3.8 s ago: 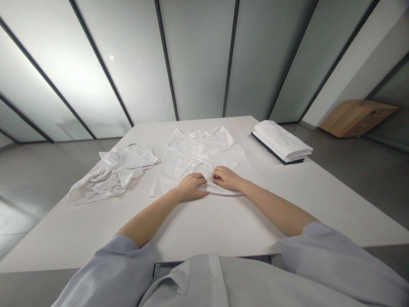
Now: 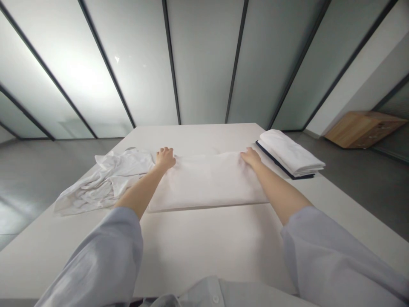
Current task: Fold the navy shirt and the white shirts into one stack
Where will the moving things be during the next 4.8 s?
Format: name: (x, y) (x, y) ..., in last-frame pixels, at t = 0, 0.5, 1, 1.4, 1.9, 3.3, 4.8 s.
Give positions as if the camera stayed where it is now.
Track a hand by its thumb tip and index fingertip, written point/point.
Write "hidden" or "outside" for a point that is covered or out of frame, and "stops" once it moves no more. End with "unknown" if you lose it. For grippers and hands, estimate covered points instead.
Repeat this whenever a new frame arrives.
white shirt: (208, 180) (206, 180) (206, 180) (206, 180) (206, 180) (201, 165) (206, 187)
left hand: (173, 158)/(174, 153) (203, 166)/(195, 159) (184, 170)/(180, 161) (207, 181)/(200, 175) (204, 173)/(198, 167) (194, 179)/(182, 169) (183, 169)/(177, 158)
right hand: (242, 153)/(244, 150) (208, 165)/(212, 158) (226, 162)/(229, 159) (226, 162)/(227, 159) (206, 172)/(205, 171) (225, 176)/(224, 176) (226, 167)/(225, 157)

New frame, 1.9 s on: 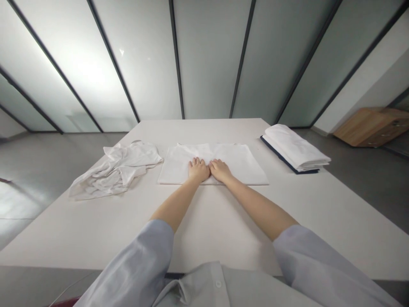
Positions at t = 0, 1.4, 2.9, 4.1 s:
white shirt: (212, 162) (205, 157) (210, 179) (210, 171)
left hand: (207, 166)/(202, 160) (198, 172)/(186, 162) (188, 161)/(181, 151) (188, 154)/(186, 153)
right hand: (210, 165)/(209, 165) (229, 169)/(227, 169) (229, 160)/(229, 151) (236, 154)/(235, 156)

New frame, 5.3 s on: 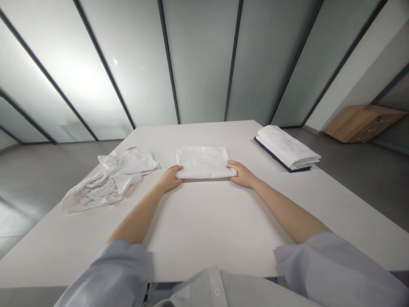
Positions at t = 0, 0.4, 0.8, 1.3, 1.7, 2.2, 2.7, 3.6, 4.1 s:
white shirt: (204, 163) (204, 166) (203, 166) (203, 164) (204, 168) (203, 169) stops
left hand: (180, 180)/(183, 168) (181, 179)/(182, 171) (179, 177)/(183, 170) (179, 169)/(178, 173) (178, 166)/(177, 172) (183, 166)/(181, 156) (203, 167)/(201, 162) (169, 162)/(166, 158) (168, 162)/(165, 159)
right hand: (229, 178)/(223, 168) (226, 179)/(224, 170) (227, 177)/(223, 170) (227, 168)/(227, 170) (229, 167)/(227, 159) (226, 168)/(222, 159) (205, 165)/(205, 162) (214, 166)/(220, 164) (209, 170)/(210, 168)

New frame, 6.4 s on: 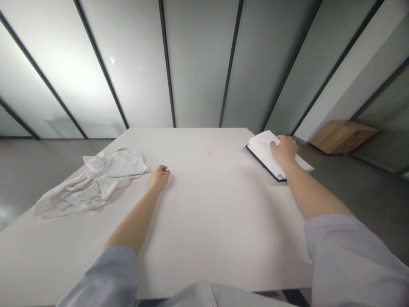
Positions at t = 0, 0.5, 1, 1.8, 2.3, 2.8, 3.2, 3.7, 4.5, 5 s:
white shirt: (96, 181) (96, 181) (96, 181) (96, 181) (121, 174) (186, 167) (188, 162) (189, 162) (193, 166) (197, 163)
left hand: (168, 171)/(168, 169) (179, 176)/(177, 169) (179, 178)/(177, 171) (162, 173)/(154, 163) (173, 179)/(167, 170) (193, 184)/(188, 191) (186, 182)/(180, 175) (170, 175)/(171, 171) (189, 180)/(190, 173) (187, 181)/(185, 181)
right hand: (272, 143)/(276, 138) (210, 175)/(212, 168) (211, 176)/(212, 170) (211, 176)/(211, 170) (211, 176)/(212, 171) (212, 171)/(214, 164) (208, 173)/(210, 171) (209, 174)/(211, 175) (202, 183)/(199, 179) (218, 166)/(214, 160)

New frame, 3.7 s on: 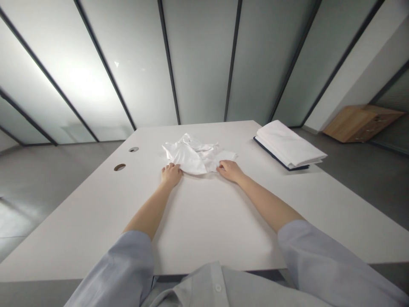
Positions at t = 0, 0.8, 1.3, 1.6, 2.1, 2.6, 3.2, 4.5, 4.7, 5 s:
white shirt: (197, 156) (202, 159) (205, 157) (205, 157) (205, 156) (204, 154) (205, 155) (205, 164) stops
left hand: (179, 170)/(180, 167) (198, 173)/(198, 167) (196, 175)/(194, 175) (194, 176)/(192, 166) (192, 176)/(191, 169) (183, 167)/(184, 169) (184, 169)/(186, 171) (182, 166)/(176, 168) (183, 167)/(179, 167) (187, 172)/(187, 166)
right hand: (217, 168)/(219, 169) (211, 177)/(208, 173) (225, 160)/(221, 154) (207, 175)/(207, 171) (217, 166)/(220, 160) (230, 160)/(228, 160) (215, 168)/(214, 166) (226, 168)/(228, 162) (225, 166)/(228, 163) (222, 168)/(226, 163)

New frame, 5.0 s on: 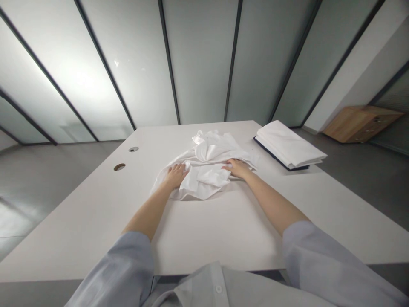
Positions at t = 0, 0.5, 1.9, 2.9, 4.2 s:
right hand: (222, 168)/(226, 163) (219, 164)/(223, 157) (226, 143)/(217, 146) (244, 158)/(242, 157) (224, 173)/(223, 167)

